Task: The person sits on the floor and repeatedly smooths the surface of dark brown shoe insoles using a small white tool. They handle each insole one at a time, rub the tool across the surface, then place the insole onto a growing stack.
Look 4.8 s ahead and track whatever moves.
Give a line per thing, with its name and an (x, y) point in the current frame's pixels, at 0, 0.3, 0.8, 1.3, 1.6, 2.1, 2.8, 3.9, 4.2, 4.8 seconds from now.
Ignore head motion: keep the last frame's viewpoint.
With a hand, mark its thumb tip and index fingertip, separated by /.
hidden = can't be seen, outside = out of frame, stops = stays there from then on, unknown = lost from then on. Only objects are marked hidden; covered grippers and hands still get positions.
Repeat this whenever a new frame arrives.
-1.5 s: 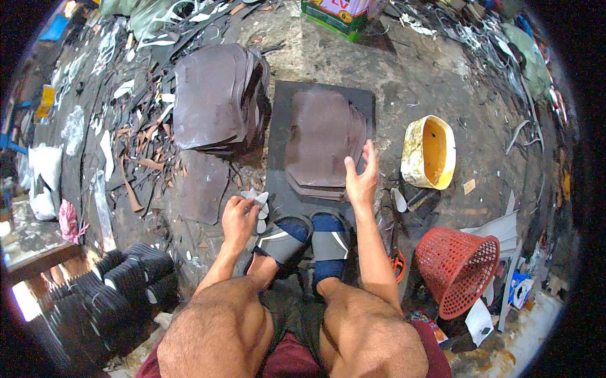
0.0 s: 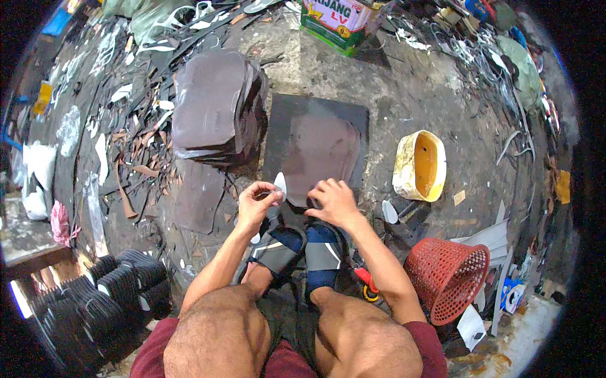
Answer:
dark brown insole sheet: (317, 159) (315, 155) (402, 61) (385, 112) (349, 106) (363, 76) (405, 74) (303, 143) stops
dark brown insole sheet: hidden hidden (374, 107) (329, 167) (347, 155) stops
small white teardrop piece: (280, 185) (276, 187) (306, 180) (300, 161) (289, 176) (292, 183) (297, 201) (306, 185) stops
left hand: (280, 195)/(274, 190) (277, 193)/(273, 189) (305, 186)/(302, 179) (290, 173)/(291, 167) (289, 182)/(287, 177) (293, 190)/(291, 184) (293, 205)/(291, 200) (297, 203)/(308, 187) (299, 197)/(307, 183) (307, 205)/(304, 196)
right hand: (309, 210)/(313, 195) (302, 197)/(303, 195) (396, 73)/(395, 66) (423, 85)/(424, 76) (387, 72)/(388, 70) (403, 33)/(405, 31) (454, 41)/(456, 43) (333, 173)/(333, 170) (317, 187)/(318, 181) (315, 185)/(315, 180)

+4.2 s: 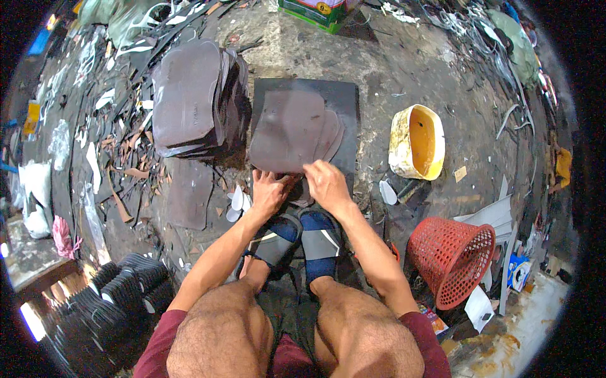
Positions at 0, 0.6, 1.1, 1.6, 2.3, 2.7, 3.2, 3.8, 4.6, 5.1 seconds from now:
dark brown insole sheet: (288, 132) (289, 128) (296, 137) (295, 143) (299, 129) (299, 129) (299, 129) (288, 137) stops
small white teardrop piece: hidden hidden hidden hidden hidden (242, 199) (275, 184) hidden hidden hidden
left hand: (292, 184)/(299, 168) (300, 191)/(297, 182) (278, 166)/(258, 145) (274, 176)/(264, 157) (220, 190)/(214, 180) (241, 209)/(237, 201) (274, 194)/(270, 188) (285, 194)/(290, 181) (288, 191)/(292, 179) (294, 198)/(291, 187)
right hand: (309, 172)/(309, 165) (308, 170)/(308, 164) (301, 181)/(307, 161) (311, 161)/(303, 147) (303, 146)/(309, 138) (282, 189)/(286, 179) (301, 178)/(303, 158) (300, 185)/(300, 177) (304, 183)/(303, 175) (302, 185)/(303, 180)

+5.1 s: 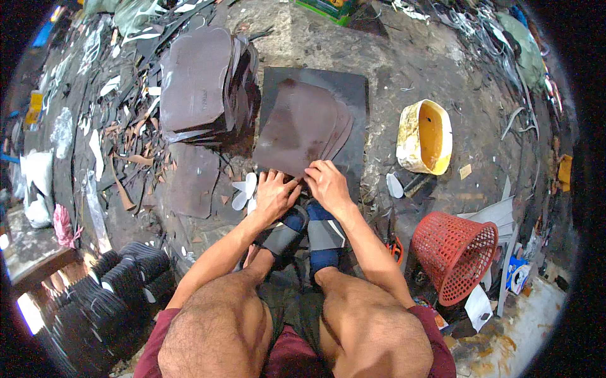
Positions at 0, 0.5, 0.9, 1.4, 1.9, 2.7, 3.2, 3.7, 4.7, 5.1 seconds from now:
dark brown insole sheet: (297, 129) (296, 127) (309, 142) (188, 72) (193, 82) stops
dark brown insole sheet: (341, 125) (341, 125) (341, 125) (341, 125) (341, 125) (310, 130) (373, 69) (318, 100) (322, 87) (300, 124)
small white teardrop piece: hidden hidden hidden hidden hidden hidden hidden (253, 183) (301, 156) (304, 157)
left hand: (299, 188)/(297, 176) (286, 160)/(269, 138) (284, 164)/(274, 144) (181, 112)/(163, 99) (266, 171)/(252, 152) (262, 156)/(254, 140) (288, 194)/(289, 172) (258, 191)/(248, 187) (301, 168)/(300, 160) (291, 182)/(294, 170)
right hand: (309, 175)/(310, 170) (310, 169)/(320, 150) (330, 157)/(326, 141) (288, 174)/(285, 155) (284, 171)/(285, 163) (278, 164)/(282, 161) (439, 26)/(442, 26) (295, 145)/(294, 132) (347, 117)/(344, 115) (307, 177)/(308, 166)

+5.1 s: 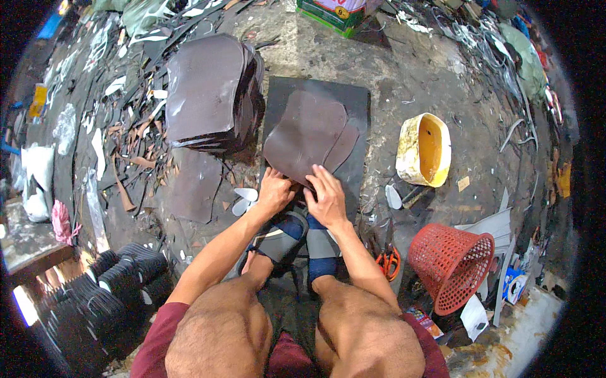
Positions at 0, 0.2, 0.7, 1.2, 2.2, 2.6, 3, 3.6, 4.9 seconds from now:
dark brown insole sheet: (305, 135) (309, 125) (309, 130) (308, 139) (317, 128) (307, 138) (330, 106) (310, 129) (307, 156)
small white teardrop piece: hidden hidden hidden hidden hidden (265, 193) (311, 172) (312, 171) hidden
left hand: (293, 191)/(297, 179) (299, 190)/(307, 171) (304, 190)/(304, 180) (291, 172)/(266, 149) (233, 192)/(238, 176) (265, 198)/(267, 187) (311, 187)/(313, 177) (301, 187)/(309, 174) (288, 175)/(280, 159)
right hand: (310, 186)/(311, 176) (323, 162)/(326, 158) (313, 170)/(315, 164) (321, 171)/(330, 155) (337, 139)/(345, 127) (316, 182)/(319, 167) (360, 138)/(355, 136) (326, 170)/(328, 164) (326, 170)/(325, 154)

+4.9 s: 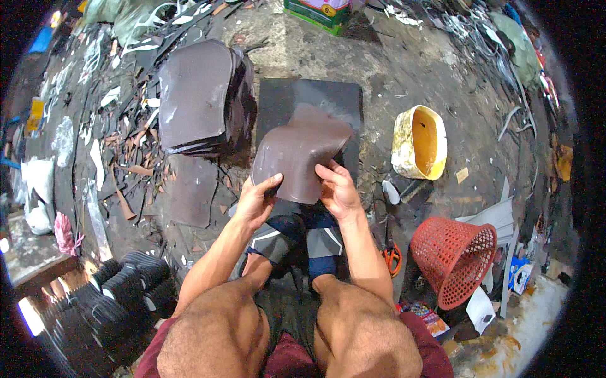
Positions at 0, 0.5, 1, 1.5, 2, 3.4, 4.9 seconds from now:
dark brown insole sheet: (299, 156) (196, 101) stops
dark brown insole sheet: (339, 137) (339, 137) (311, 92) (309, 138) (303, 108) (293, 141) (312, 154)
small white teardrop piece: hidden hidden (248, 203) (277, 205) (303, 170) hidden hidden
left hand: (280, 176)/(273, 160) (168, 144)/(138, 133) (247, 211)/(243, 206) (280, 213)/(276, 205) (299, 188)/(299, 178) (281, 175)/(266, 165) (235, 174)/(234, 159)
right hand: (318, 169)/(316, 153) (289, 176)/(292, 154) (337, 125)/(334, 117) (293, 195)/(296, 182) (316, 165)/(318, 155) (299, 198)/(304, 184) (343, 152)/(346, 134)

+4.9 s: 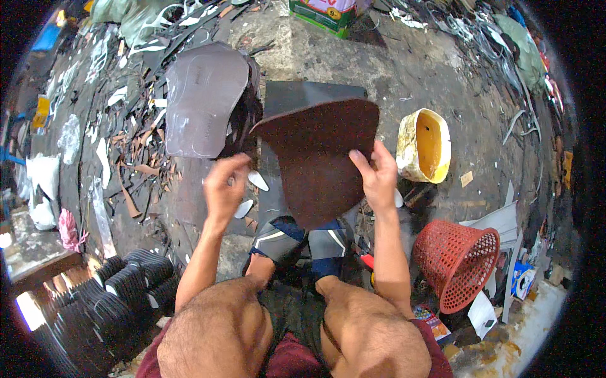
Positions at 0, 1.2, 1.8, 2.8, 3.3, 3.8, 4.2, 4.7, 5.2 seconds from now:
dark brown insole sheet: (320, 156) (300, 146) (304, 133) (303, 142) (309, 150) (292, 152) (203, 97) stops
small white teardrop piece: (258, 180) hidden (312, 176) hidden hidden hidden hidden hidden hidden
small white teardrop piece: (398, 198) (398, 198) (398, 198) (398, 198) (398, 198) (398, 198) (398, 198) (356, 186) (438, 240)
left hand: (244, 175)/(242, 159) (300, 200)/(304, 186) (308, 191)/(312, 178) (301, 192)/(293, 186) (299, 181)/(287, 161) (257, 170)/(231, 137) (188, 171)/(168, 158) (259, 206)/(254, 200) (284, 229)/(283, 207)
right hand: (350, 155)/(354, 138) (317, 189)/(315, 180) (326, 175)/(326, 168) (323, 188)/(321, 179) (329, 172)/(328, 162) (314, 190)/(316, 149) (373, 180)/(382, 162) (355, 189)/(363, 171) (444, 235)/(451, 231)

